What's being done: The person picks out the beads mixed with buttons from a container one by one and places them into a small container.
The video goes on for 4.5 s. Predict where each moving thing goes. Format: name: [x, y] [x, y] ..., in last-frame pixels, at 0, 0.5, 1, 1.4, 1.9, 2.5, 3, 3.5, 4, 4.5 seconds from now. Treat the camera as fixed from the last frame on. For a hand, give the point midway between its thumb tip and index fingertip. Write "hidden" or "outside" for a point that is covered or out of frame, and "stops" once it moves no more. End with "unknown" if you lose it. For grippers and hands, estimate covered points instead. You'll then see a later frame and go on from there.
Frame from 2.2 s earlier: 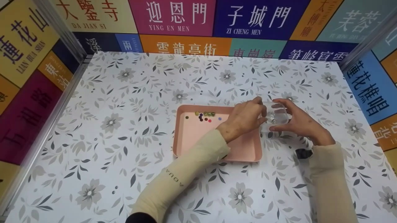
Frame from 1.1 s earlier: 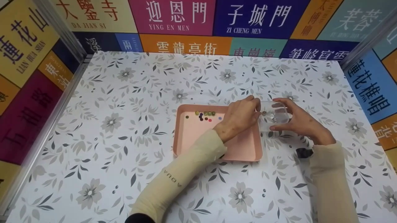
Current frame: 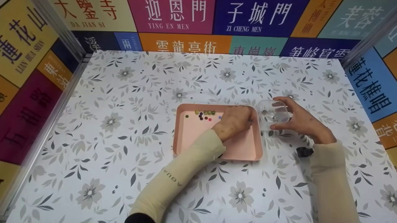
left hand: [255, 118] [256, 118] [254, 118] [255, 118] [255, 116] [255, 113] [255, 110] [256, 107] [261, 103] [266, 104]

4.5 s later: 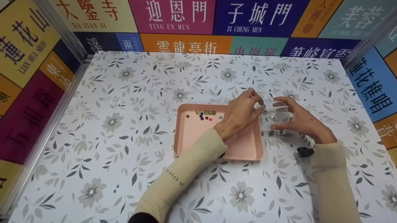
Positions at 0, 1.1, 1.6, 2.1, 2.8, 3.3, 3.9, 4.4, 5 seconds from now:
blue bead: [264, 107] [269, 112] [268, 113] [267, 115] stops
left hand: [267, 104] [271, 110] [270, 110] [270, 109] [266, 107] [255, 106] [248, 107] [238, 105] [230, 101]

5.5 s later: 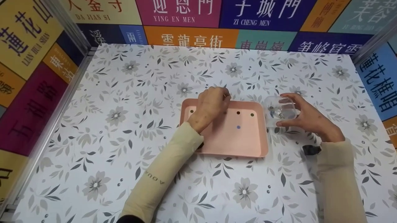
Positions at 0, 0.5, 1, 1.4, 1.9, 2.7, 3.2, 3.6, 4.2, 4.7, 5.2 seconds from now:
olive-gold bead: hidden hidden hidden hidden hidden hidden hidden hidden [258, 105] [264, 107] [269, 109]
left hand: [232, 95] [228, 98] [222, 103] [221, 105] [218, 105] [233, 100] [244, 100] [253, 102] [261, 104] [266, 106] [272, 107]

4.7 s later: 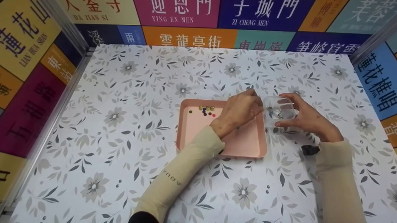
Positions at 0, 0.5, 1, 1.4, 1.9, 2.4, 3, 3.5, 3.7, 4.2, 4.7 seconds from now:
olive-gold bead: [263, 107] [268, 109] [271, 110] [271, 111] hidden hidden hidden hidden hidden hidden hidden
left hand: [265, 106] [271, 107] [274, 107] [274, 108] [270, 105] [250, 103] [237, 102] [229, 103] [226, 103] [218, 103] [213, 103]

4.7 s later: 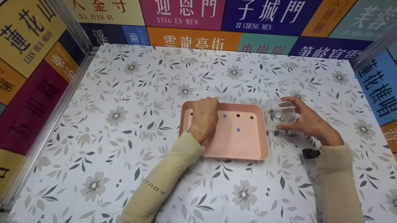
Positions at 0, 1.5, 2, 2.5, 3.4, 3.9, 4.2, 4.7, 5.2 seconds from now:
left hand: [215, 105] [232, 104] [244, 100] [257, 104] [271, 108] [275, 108] [275, 108] [273, 110] [265, 107]

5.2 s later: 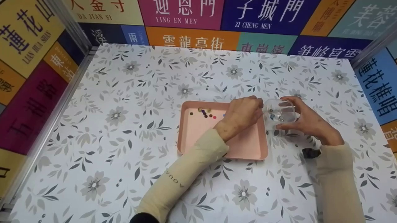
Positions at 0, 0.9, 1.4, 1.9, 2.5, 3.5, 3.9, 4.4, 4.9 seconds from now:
left hand: [264, 107] [245, 106] [237, 105] [225, 103] [219, 101] [218, 105] [221, 105] [227, 108] [234, 104]

